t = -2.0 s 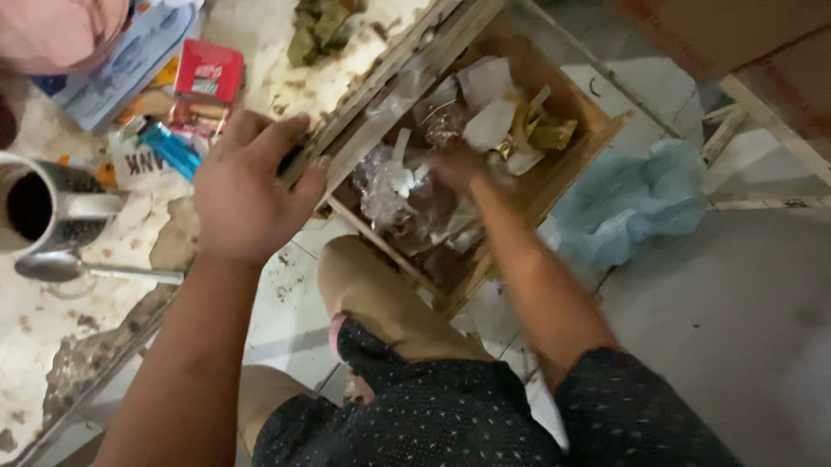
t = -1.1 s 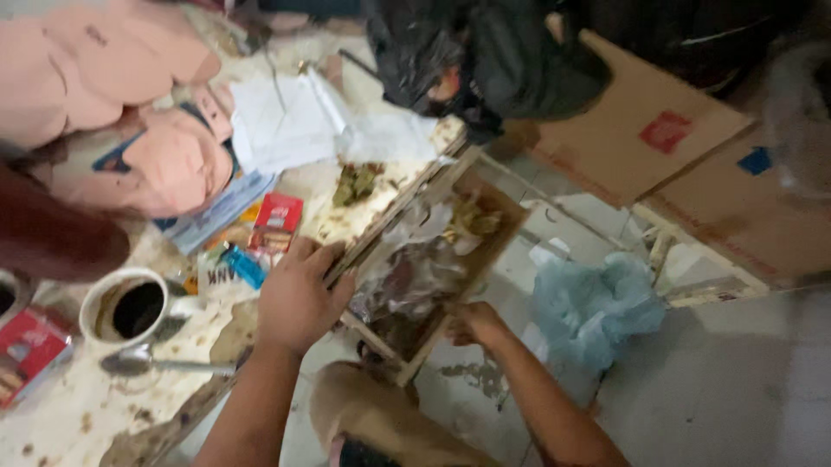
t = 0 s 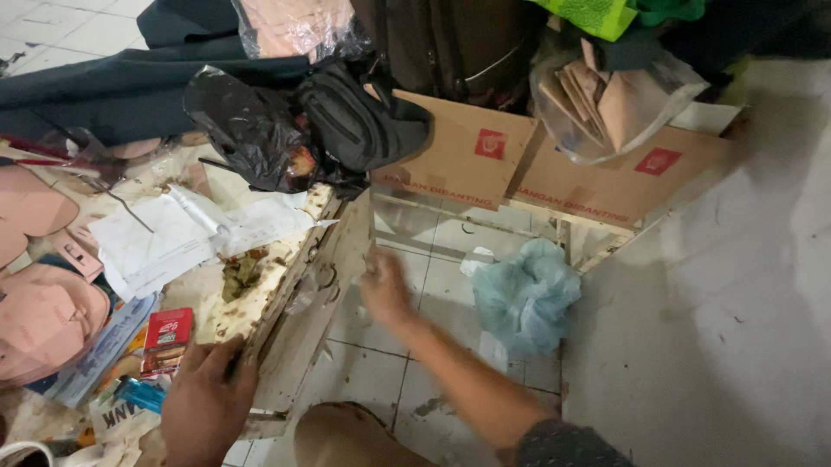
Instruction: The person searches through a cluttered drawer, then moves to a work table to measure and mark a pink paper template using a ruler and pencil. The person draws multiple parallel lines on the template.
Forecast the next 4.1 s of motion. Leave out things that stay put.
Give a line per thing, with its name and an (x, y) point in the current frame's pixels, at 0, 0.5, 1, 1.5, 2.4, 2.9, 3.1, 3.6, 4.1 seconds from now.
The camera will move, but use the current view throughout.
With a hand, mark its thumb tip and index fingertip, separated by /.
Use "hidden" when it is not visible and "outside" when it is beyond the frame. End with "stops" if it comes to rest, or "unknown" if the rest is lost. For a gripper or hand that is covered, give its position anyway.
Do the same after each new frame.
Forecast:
clear plastic bag of cardboard patterns: (608, 101) (612, 85) (610, 95) (614, 88) (612, 98) (599, 104) (607, 92) (613, 81) (604, 102)
right hand: (359, 270)/(368, 240) (617, 93)/(633, 71) (609, 136)/(613, 97) (674, 97)/(661, 88) (685, 111)/(680, 108) (575, 136)/(597, 122) (649, 99)/(654, 99) (678, 83)/(687, 75) (608, 125)/(628, 93)

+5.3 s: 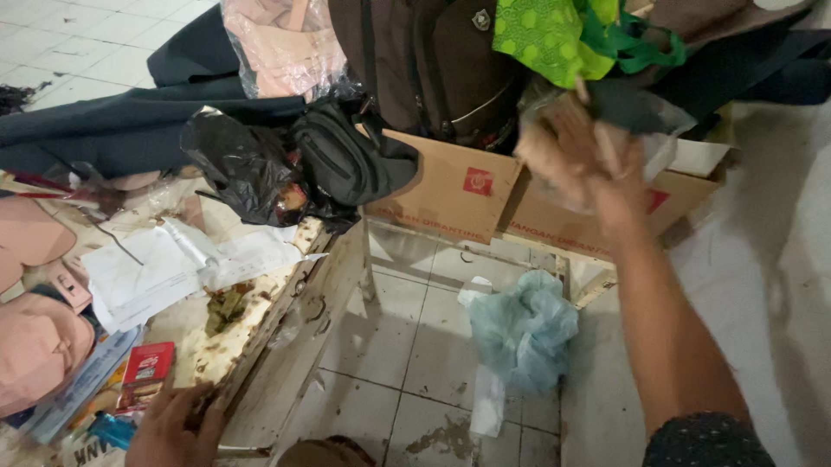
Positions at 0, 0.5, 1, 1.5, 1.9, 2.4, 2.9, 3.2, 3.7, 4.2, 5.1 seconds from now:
clear plastic bag of cardboard patterns: (591, 143) (598, 129) (608, 108) hidden hidden hidden hidden hidden hidden hidden hidden
left hand: (221, 403)/(207, 384) (218, 409)/(203, 390) (219, 409)/(209, 390) (238, 451)/(235, 424) outside outside outside outside outside outside outside
right hand: (588, 179)/(637, 138) (558, 180)/(657, 102) (647, 106)/(655, 88) (426, 267)/(436, 244) outside outside outside outside outside outside outside

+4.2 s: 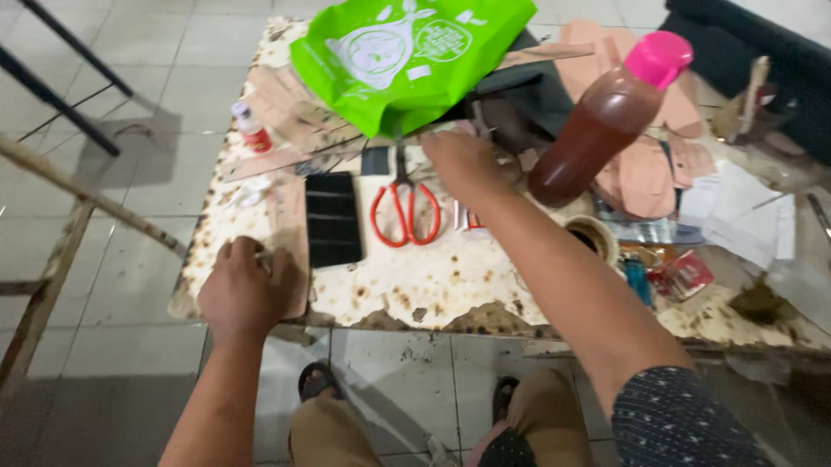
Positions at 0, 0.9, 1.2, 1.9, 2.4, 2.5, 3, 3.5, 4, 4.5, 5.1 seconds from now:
tan cardboard ruler strip: (435, 162) (381, 226) (436, 261) (379, 275) (141, 312) (132, 299) outside outside outside outside outside
left hand: (282, 253)/(259, 256) (262, 254)/(248, 260) (239, 264)/(234, 259) (228, 328)/(233, 330) (118, 305)/(145, 318) (95, 300)/(128, 307) outside outside outside outside outside
right hand: (432, 151)/(430, 151) (382, 261)/(386, 234) (415, 272)/(421, 256) (400, 316)/(400, 308) (283, 349)/(290, 354) (280, 331)/(289, 340) (294, 274)/(294, 248) (190, 205)/(213, 195) (171, 136)/(193, 133) outside outside

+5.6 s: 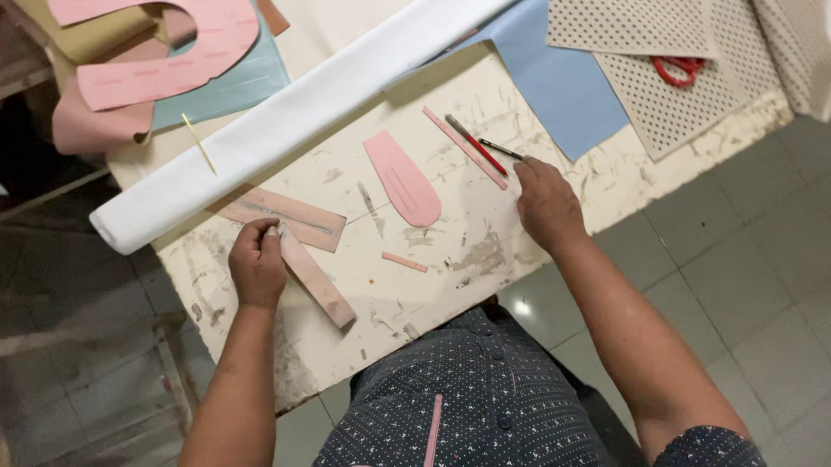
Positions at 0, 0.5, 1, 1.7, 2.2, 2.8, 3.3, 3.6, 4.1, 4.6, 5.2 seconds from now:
tan cardboard ruler strip: (316, 279) (418, 234) (441, 183) (433, 203) (436, 193) (434, 193) (432, 193) stops
dark green pencil: (506, 152) (508, 158) (464, 176) (452, 191) (452, 177) (450, 175) (449, 175) (449, 173) (451, 174) (450, 176) (450, 148)
left hand: (270, 230)/(275, 221) (364, 236)/(355, 224) (407, 215)/(378, 185) (394, 220)/(394, 194) (415, 224)/(407, 197) (415, 223)/(403, 198) (415, 224)/(403, 198) stops
right hand: (525, 194)/(518, 169) (521, 175)/(515, 164) (457, 195)/(458, 188) (455, 203)/(455, 194) (456, 189)/(456, 183) (454, 188)/(455, 181) (453, 188)/(454, 180) (452, 186)/(453, 178) (452, 187)/(455, 179) (451, 187)/(455, 180) (444, 139)/(425, 163)

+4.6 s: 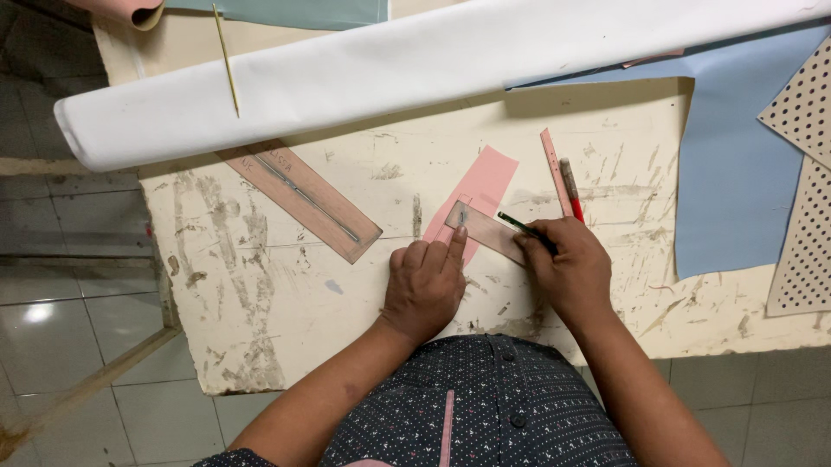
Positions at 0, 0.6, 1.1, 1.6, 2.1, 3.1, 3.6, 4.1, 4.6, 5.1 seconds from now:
tan cardboard ruler strip: (495, 235) (491, 234) (477, 226) (474, 226) (474, 226) (490, 233) (497, 227) stops
dark green pencil: (528, 231) (549, 204) (540, 237) (536, 226) (533, 228) (567, 237) (518, 252) stops
right hand: (522, 239)/(531, 232) (549, 190)/(506, 193) (499, 226)/(501, 213) (491, 223)/(490, 211) (489, 223)/(488, 211) (519, 226)/(511, 223) (511, 254)/(516, 223) stops

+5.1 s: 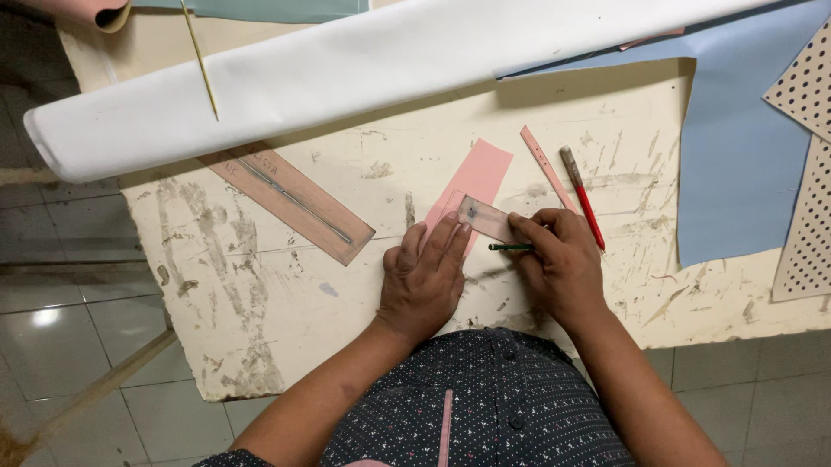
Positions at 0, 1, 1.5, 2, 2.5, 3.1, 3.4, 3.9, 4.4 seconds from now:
tan cardboard ruler strip: (495, 223) (494, 223) (503, 227) (481, 219) (480, 219) (498, 225) (500, 222) (472, 271) (470, 274)
dark green pencil: (519, 248) (518, 249) (577, 218) (548, 220) (545, 222) (568, 219) (531, 250) (508, 297) (502, 301)
left hand: (457, 267)/(462, 226) (455, 268)/(462, 226) (456, 269)/(462, 226) (457, 269)/(463, 226) (457, 269)/(463, 226) (458, 267)/(463, 226) (439, 274)/(435, 246) (439, 279)/(428, 263) (438, 281)/(428, 264)
right hand: (512, 249)/(513, 217) (512, 247)/(512, 216) (560, 205)/(532, 201) (504, 213)/(501, 201) (501, 215)/(498, 204) (530, 208)/(516, 207) (519, 254)/(526, 218) (505, 298)/(493, 264) (500, 304)/(489, 268)

